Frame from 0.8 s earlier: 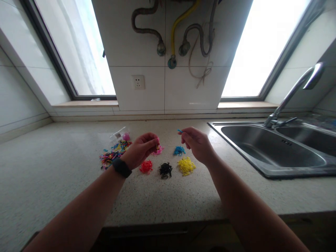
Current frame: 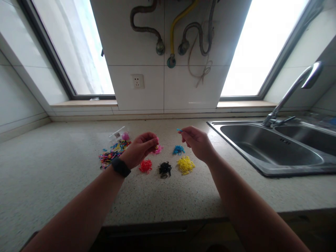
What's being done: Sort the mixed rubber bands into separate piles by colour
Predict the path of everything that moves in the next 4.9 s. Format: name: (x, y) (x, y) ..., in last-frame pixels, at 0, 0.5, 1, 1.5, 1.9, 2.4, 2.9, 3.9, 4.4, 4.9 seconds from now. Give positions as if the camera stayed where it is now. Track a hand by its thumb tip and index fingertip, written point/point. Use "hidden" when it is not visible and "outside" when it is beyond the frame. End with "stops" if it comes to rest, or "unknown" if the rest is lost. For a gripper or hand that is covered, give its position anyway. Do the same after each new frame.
blue rubber band: (180, 130) (176, 145) hidden hidden hidden hidden hidden hidden hidden hidden
right hand: (182, 133)/(180, 134) (179, 144)/(177, 144) (179, 144)/(177, 145) (173, 143)/(171, 143) (165, 146)/(164, 146) (165, 146)/(166, 146) (167, 145)/(167, 145) (165, 148)/(165, 143) (167, 145)/(166, 145) (169, 144)/(168, 144)

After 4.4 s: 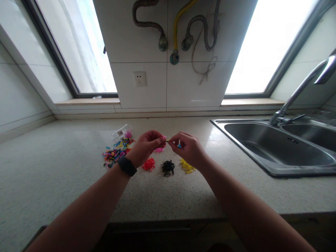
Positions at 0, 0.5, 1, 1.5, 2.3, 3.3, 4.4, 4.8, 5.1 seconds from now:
black rubber band: (168, 141) (168, 139) (170, 136) (171, 136) (171, 138) (168, 163) hidden hidden hidden
yellow rubber band: hidden hidden hidden hidden hidden hidden (165, 139) (168, 141) (172, 138)
right hand: (171, 144)/(170, 144) (172, 143)/(172, 143) (173, 139)/(174, 139) (175, 138)/(175, 139) (174, 140)/(175, 142) (173, 162)/(172, 163) (170, 146)/(170, 141) (170, 145)/(171, 145) (175, 140)/(176, 142)

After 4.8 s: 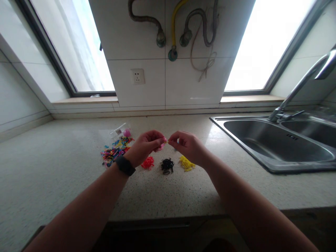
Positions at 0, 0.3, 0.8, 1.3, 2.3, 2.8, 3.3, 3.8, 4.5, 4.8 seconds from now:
bunch of pink rubber bands: (164, 140) (162, 135) (159, 133) (157, 133) (161, 138) (162, 137) (161, 135) (160, 132) (154, 145) (154, 146)
yellow rubber band: (167, 139) (171, 136) (174, 134) (174, 133) (174, 135) stops
left hand: (167, 140)/(164, 140) (162, 135)/(161, 135) (159, 132)/(158, 135) (157, 131)/(158, 134) (162, 137)/(161, 138) (161, 136)/(161, 133) (162, 136)/(160, 133) (159, 136)/(157, 134) (155, 144)/(156, 143) (154, 143)/(155, 142)
right hand: (170, 143)/(170, 143) (174, 138)/(175, 140) (176, 136)/(177, 139) (175, 138)/(177, 140) (175, 138)/(176, 142) (176, 139)/(176, 142) (176, 140)/(177, 142) stops

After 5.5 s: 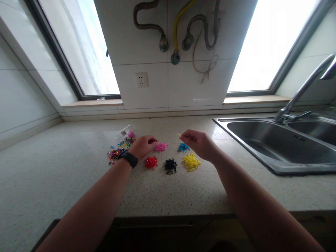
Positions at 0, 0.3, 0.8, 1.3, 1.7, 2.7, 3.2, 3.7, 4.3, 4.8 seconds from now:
yellow rubber band: (180, 135) (189, 126) (197, 123) (197, 156) (197, 162) hidden hidden hidden hidden hidden
left hand: (156, 143)/(158, 143) (153, 140)/(154, 140) (152, 140)/(153, 141) (153, 140)/(153, 141) (153, 141)/(154, 142) (142, 130)/(145, 129) (132, 140)/(135, 137) (134, 141)/(138, 139) (134, 139)/(136, 138) (134, 138)/(137, 138)
right hand: (180, 139)/(181, 141) (190, 128)/(187, 132) (196, 124)/(190, 129) (199, 155)/(199, 159) (199, 161)/(202, 165) (189, 142)/(193, 148) (189, 142)/(192, 148) stops

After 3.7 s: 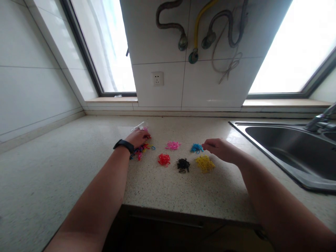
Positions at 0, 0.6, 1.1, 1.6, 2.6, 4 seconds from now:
bunch of mostly red rubber bands: hidden hidden hidden (147, 136) (146, 130) (168, 126)
left hand: (147, 138)/(151, 137) (147, 136)/(149, 135) (148, 135)/(150, 135) (148, 136)/(150, 136) (147, 131)/(148, 132) (167, 128)/(167, 128)
right hand: (202, 146)/(206, 151) (202, 146)/(206, 152) (202, 146)/(206, 152) (202, 146)/(206, 152) (202, 147)/(206, 152) (191, 149)/(192, 152)

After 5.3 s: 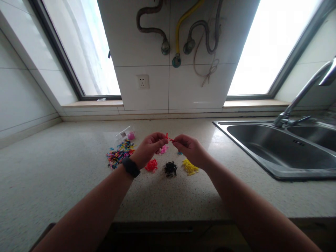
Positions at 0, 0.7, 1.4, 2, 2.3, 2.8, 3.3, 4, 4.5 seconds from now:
black rubber band: (171, 141) (176, 138) (179, 136) (181, 136) (182, 136) (172, 157) (173, 168) hidden hidden
right hand: (173, 144)/(173, 145) (176, 139)/(177, 141) (180, 139)/(178, 140) (182, 138)/(179, 142) (182, 138)/(179, 141) (174, 157)/(173, 159) (178, 172)/(176, 173) (173, 152)/(175, 152) (174, 146)/(175, 144)

